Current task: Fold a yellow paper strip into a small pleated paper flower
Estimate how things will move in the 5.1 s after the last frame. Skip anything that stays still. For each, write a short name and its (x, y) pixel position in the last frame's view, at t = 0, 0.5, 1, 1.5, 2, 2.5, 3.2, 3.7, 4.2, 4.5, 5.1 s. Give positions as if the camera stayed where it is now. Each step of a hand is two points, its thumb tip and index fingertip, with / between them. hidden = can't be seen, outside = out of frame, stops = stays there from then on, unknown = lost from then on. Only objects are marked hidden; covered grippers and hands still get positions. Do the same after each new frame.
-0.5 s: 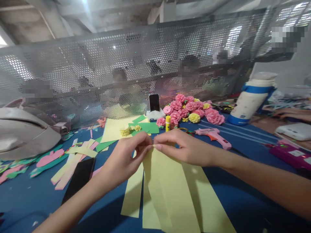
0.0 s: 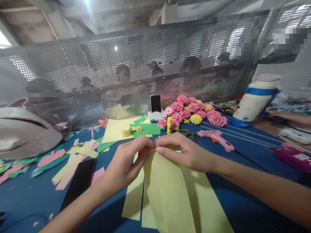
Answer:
wide yellow paper strip: (174, 191) (167, 188) (167, 185) (162, 174) (160, 166) (161, 165) (162, 162) (160, 160) (157, 155) stops
narrow yellow paper strip: (155, 191) (149, 189) (149, 187) (146, 176) (145, 169) (145, 168) (147, 164) (146, 163) (144, 157) stops
left hand: (148, 149)/(152, 154) (151, 148)/(146, 153) (152, 149)/(146, 153) (150, 147)/(146, 148) (148, 147)/(148, 146) (147, 146)/(145, 148) (148, 144)/(147, 143) stops
right hand: (155, 148)/(169, 156) (151, 151)/(157, 155) (154, 148)/(156, 148) (154, 148)/(159, 146) (153, 147)/(156, 145) (152, 144)/(151, 143) (153, 144)/(156, 142) (151, 146)/(153, 145) (152, 148)/(153, 146) (151, 146)/(150, 143) (151, 146)/(150, 143)

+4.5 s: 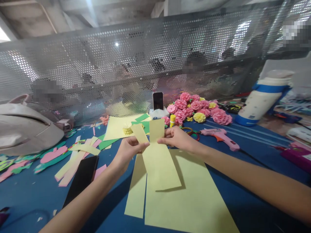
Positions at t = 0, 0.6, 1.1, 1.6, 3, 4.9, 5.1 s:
wide yellow paper strip: (163, 155) (161, 153) (161, 149) (157, 143) (156, 142) (164, 152) (163, 165)
narrow yellow paper strip: (147, 155) (147, 154) (145, 149) (143, 141) (139, 129) (82, 146) (98, 150)
left hand: (151, 143)/(150, 142) (151, 145)/(150, 144) (151, 145)/(150, 143) (151, 145)/(150, 143) (151, 146)/(149, 145) (84, 145)/(81, 141) (96, 146)/(98, 142)
right hand: (155, 144)/(154, 141) (155, 144)/(154, 142) (156, 145)/(154, 142) (155, 146)/(154, 144) (155, 144)/(156, 144) (167, 151)/(167, 151) (169, 166)/(160, 156)

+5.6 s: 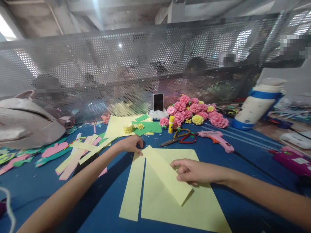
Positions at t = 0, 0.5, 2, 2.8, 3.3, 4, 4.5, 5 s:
wide yellow paper strip: (168, 175) (167, 161) (131, 143) (159, 168) (162, 167) (161, 167) (160, 164) (170, 177)
wide yellow paper strip: (133, 182) (135, 184) (122, 146) hidden hidden hidden hidden hidden
left hand: (143, 155)/(142, 149) (134, 157)/(130, 153) (107, 138)/(115, 135) (143, 171)/(147, 169) (143, 170)/(145, 168) (143, 170)/(146, 166) (139, 161)/(136, 167) (147, 162)/(144, 167)
right hand: (175, 180)/(169, 173) (181, 155)/(180, 159) (142, 138)/(145, 136) (178, 162)/(173, 161) (179, 161)/(178, 161) (178, 162)/(178, 159) (179, 160)/(184, 161) (178, 161)/(176, 164)

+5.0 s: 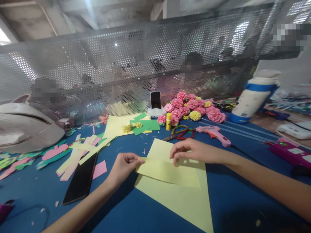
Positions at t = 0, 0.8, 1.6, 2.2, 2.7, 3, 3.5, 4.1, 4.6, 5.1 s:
wide yellow paper strip: (168, 172) (167, 159) (153, 153) (154, 152) (154, 150) (151, 145) (149, 146) (151, 148) (147, 147) (144, 144)
left hand: (145, 159)/(142, 165) (139, 151)/(134, 158) (148, 148)/(148, 153) (149, 148)/(152, 149) (147, 147)/(149, 154) (142, 144)/(142, 152) (141, 145)/(141, 151) (144, 146)/(144, 151) (139, 146)/(139, 151) (137, 145)/(137, 149)
right hand: (175, 157)/(172, 160) (177, 150)/(178, 159) (157, 149)/(153, 149) (156, 147)/(154, 148) (156, 147)/(151, 139) (156, 142)/(159, 141) (154, 140)/(163, 144) (157, 137)/(165, 148) (154, 143)/(162, 153) (154, 144)/(162, 152)

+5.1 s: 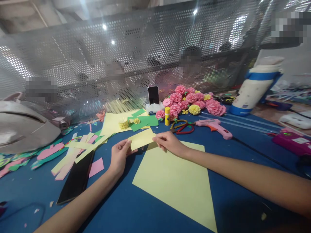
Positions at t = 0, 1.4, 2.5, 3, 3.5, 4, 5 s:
wide yellow paper strip: (141, 139) (140, 139) (126, 135) (133, 141) (142, 152) (146, 147) (145, 142)
wide yellow paper strip: hidden hidden (145, 148) (151, 159) (157, 159) (166, 158) (166, 158)
left hand: (134, 140)/(134, 145) (132, 139)/(133, 144) (111, 130)/(110, 127) (122, 131)/(125, 129) (133, 139)/(136, 137) (137, 142)/(140, 139) (137, 143)/(138, 138)
right hand: (152, 138)/(161, 146) (154, 136)/(154, 138) (154, 135)/(154, 141) (151, 148)/(146, 143) (151, 149)/(154, 153) (153, 141)/(154, 145) (149, 141)/(154, 142)

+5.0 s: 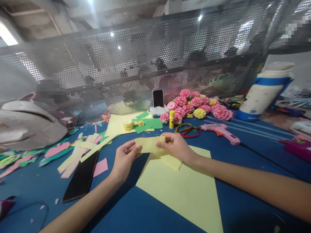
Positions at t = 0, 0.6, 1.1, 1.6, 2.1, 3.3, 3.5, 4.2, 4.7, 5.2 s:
wide yellow paper strip: (150, 144) (150, 145) (148, 145) (149, 148) (148, 147) (152, 152) (151, 151) (156, 154) (161, 163) (159, 167)
wide yellow paper strip: (170, 160) (170, 160) (170, 160) (170, 160) (170, 160) (170, 160) (170, 160) (170, 160) (156, 170) (143, 180)
left hand: (142, 145)/(143, 140) (143, 146)/(143, 140) (141, 145)/(142, 141) (142, 148)/(142, 144) (140, 147)/(141, 142) (145, 150)/(144, 146) (145, 151)/(142, 148) (140, 147)/(135, 136) (151, 157)/(148, 160) (153, 156)/(151, 155)
right hand: (154, 143)/(159, 145) (155, 143)/(159, 145) (158, 138)/(160, 145) (158, 141)/(166, 150) (155, 145)/(164, 152) (159, 140)/(164, 153) (162, 138)/(157, 147) (158, 145)/(157, 150) (158, 154)/(151, 153) (159, 155)/(143, 156)

